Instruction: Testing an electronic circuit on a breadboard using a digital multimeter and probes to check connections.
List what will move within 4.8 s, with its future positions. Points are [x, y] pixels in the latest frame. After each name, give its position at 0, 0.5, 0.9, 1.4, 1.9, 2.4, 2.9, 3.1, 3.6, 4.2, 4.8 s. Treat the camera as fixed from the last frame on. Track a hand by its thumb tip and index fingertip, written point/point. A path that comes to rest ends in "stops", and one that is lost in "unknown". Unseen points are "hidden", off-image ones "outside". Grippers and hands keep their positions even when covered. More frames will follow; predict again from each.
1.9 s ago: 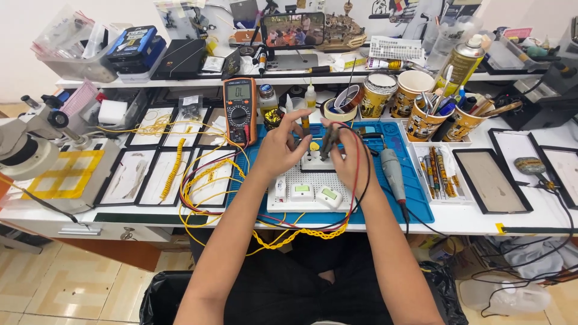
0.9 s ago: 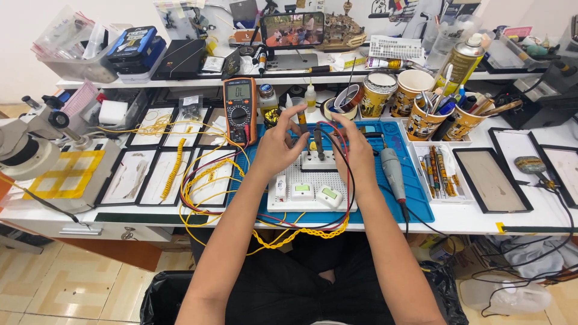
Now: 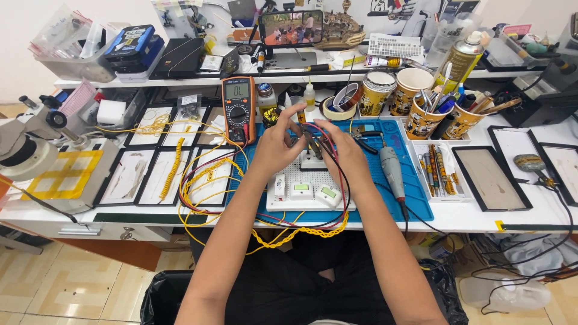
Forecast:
dark multimeter probe with red lead: [315, 146] [314, 145] [314, 143] [330, 138] [326, 141] [318, 141] [321, 137] [326, 136] stops
left hand: [304, 139]/[304, 106] [301, 137]/[304, 116] [299, 131]/[297, 119] [295, 124]/[304, 118] [309, 133]/[310, 108] [308, 136]/[313, 108] [306, 136]/[307, 104] [307, 135]/[308, 105] [307, 140]/[311, 106] [305, 135]/[302, 102] [314, 151]/[302, 101]
right hand: [321, 146]/[316, 119] [336, 137]/[344, 110] [332, 137]/[336, 113] [334, 137]/[337, 110] [323, 142]/[329, 114] [325, 142]/[328, 113] [327, 141]/[331, 124] [327, 141]/[328, 112] [334, 137]/[339, 113] [340, 137]/[347, 114] [333, 140]/[344, 110]

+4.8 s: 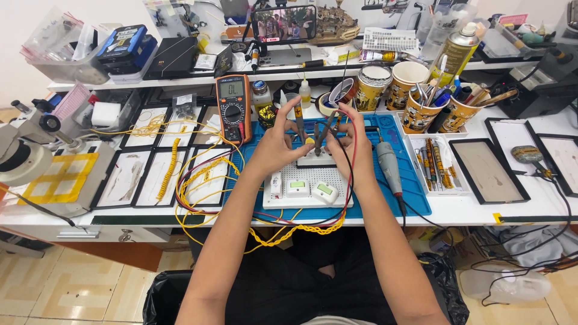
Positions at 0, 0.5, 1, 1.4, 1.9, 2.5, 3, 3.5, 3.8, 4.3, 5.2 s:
dark multimeter probe with red lead: [325, 132] [324, 135] [325, 134] [321, 137] [313, 137] [312, 137] [317, 136] [317, 134] [324, 132] [310, 141] [308, 137]
left hand: [310, 147]/[296, 98] [314, 146]/[296, 99] [310, 141]/[296, 97] [308, 140]/[297, 98] [306, 142]/[299, 98] [305, 141]/[299, 98] [300, 138]/[300, 100] [298, 135]/[297, 100] [293, 129]/[290, 104] [295, 129]/[291, 107] [296, 137]/[294, 112]
right hand: [329, 136]/[339, 106] [322, 132]/[334, 104] [333, 126]/[335, 106] [326, 128]/[323, 110] [315, 137]/[311, 112] [315, 136]/[314, 115] [318, 132]/[317, 115] [326, 131]/[324, 108] [332, 132]/[337, 107] [327, 133]/[341, 107] [332, 133]/[337, 106]

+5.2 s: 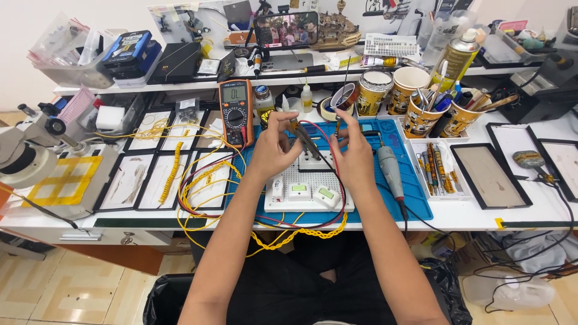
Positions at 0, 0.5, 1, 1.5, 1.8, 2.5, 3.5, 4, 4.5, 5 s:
left hand: [298, 141]/[296, 116] [294, 128]/[293, 116] [290, 129]/[294, 109] [295, 134]/[294, 107] [297, 131]/[300, 113] [293, 126]/[298, 115] [290, 124]/[287, 111] [296, 130]/[296, 116] [294, 130]/[295, 112] [291, 126]/[297, 114]
right hand: [334, 138]/[339, 111] [333, 138]/[338, 111] [332, 139]/[336, 111] [333, 138]/[337, 111] [330, 140]/[333, 113] [328, 141]/[331, 114] [335, 137]/[341, 112] [350, 128]/[361, 109] [328, 137]/[334, 112] [327, 140]/[330, 113]

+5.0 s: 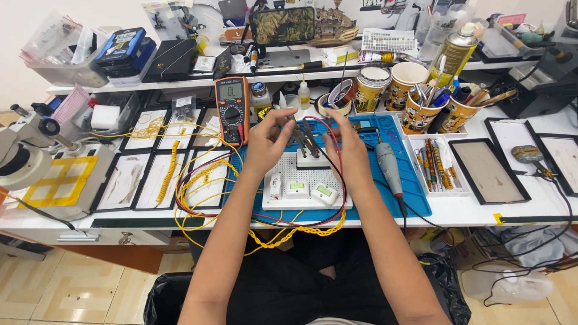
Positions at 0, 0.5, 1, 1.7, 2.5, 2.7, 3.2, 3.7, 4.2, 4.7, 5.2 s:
dark multimeter probe with red lead: [310, 137] [311, 134] [322, 131] [316, 136] [324, 136] [326, 135] [328, 132] [309, 140] [310, 143] [309, 141] [318, 136]
left hand: [289, 123]/[294, 111] [295, 127]/[299, 113] [293, 125]/[295, 111] [300, 135]/[303, 109] [291, 126]/[280, 96] [299, 129]/[291, 98] [295, 131]/[292, 98] [295, 135]/[297, 101] [296, 137]/[301, 105] [292, 130]/[294, 114] [296, 129]/[295, 112]
right hand: [325, 137]/[328, 110] [333, 134]/[341, 106] [327, 137]/[331, 112] [322, 138]/[319, 113] [325, 137]/[325, 110] [326, 137]/[326, 111] [337, 132]/[346, 104] [323, 135]/[319, 113] [327, 134]/[329, 109] [344, 129]/[346, 119] [334, 144]/[344, 114]

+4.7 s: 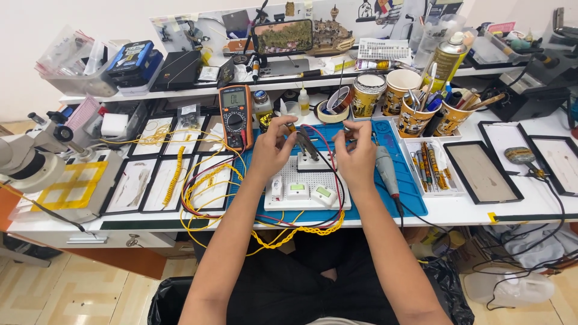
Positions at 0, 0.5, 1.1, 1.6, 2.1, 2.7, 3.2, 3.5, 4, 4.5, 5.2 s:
dark multimeter probe with red lead: [310, 144] [318, 140] [322, 137] [328, 137] [323, 133] [315, 133] [312, 141] [312, 138] [310, 138] [306, 139] [315, 134]
left hand: [294, 134]/[295, 120] [297, 134]/[296, 117] [294, 133]/[290, 113] [297, 136]/[296, 113] [293, 132]/[288, 110] [291, 132]/[297, 114] [296, 138]/[295, 105] [294, 139]/[295, 106] [307, 121]/[305, 100] [291, 122]/[292, 100] [300, 134]/[302, 118]
right hand: [343, 133]/[345, 124] [333, 148]/[342, 119] [330, 145]/[338, 120] [334, 144]/[345, 120] [330, 144]/[335, 121] [318, 138]/[312, 115] [321, 147]/[310, 123] [316, 142]/[301, 121] [323, 138]/[321, 109] stops

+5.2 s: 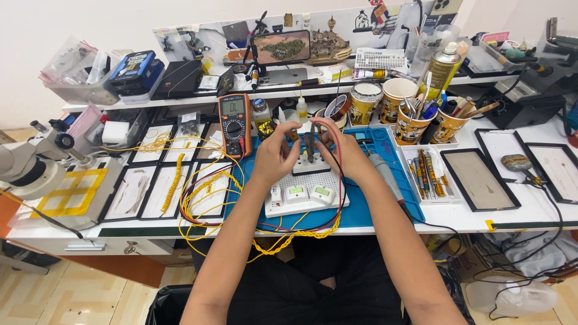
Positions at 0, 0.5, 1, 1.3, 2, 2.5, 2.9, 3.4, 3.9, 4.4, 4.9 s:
left hand: [297, 143]/[299, 128] [291, 137]/[290, 115] [294, 139]/[291, 112] [294, 139]/[292, 113] [295, 140]/[294, 113] [292, 138]/[290, 112] [290, 135]/[289, 112] [289, 136]/[290, 115] [282, 129]/[281, 121] [289, 135]/[287, 123] [291, 140]/[292, 121]

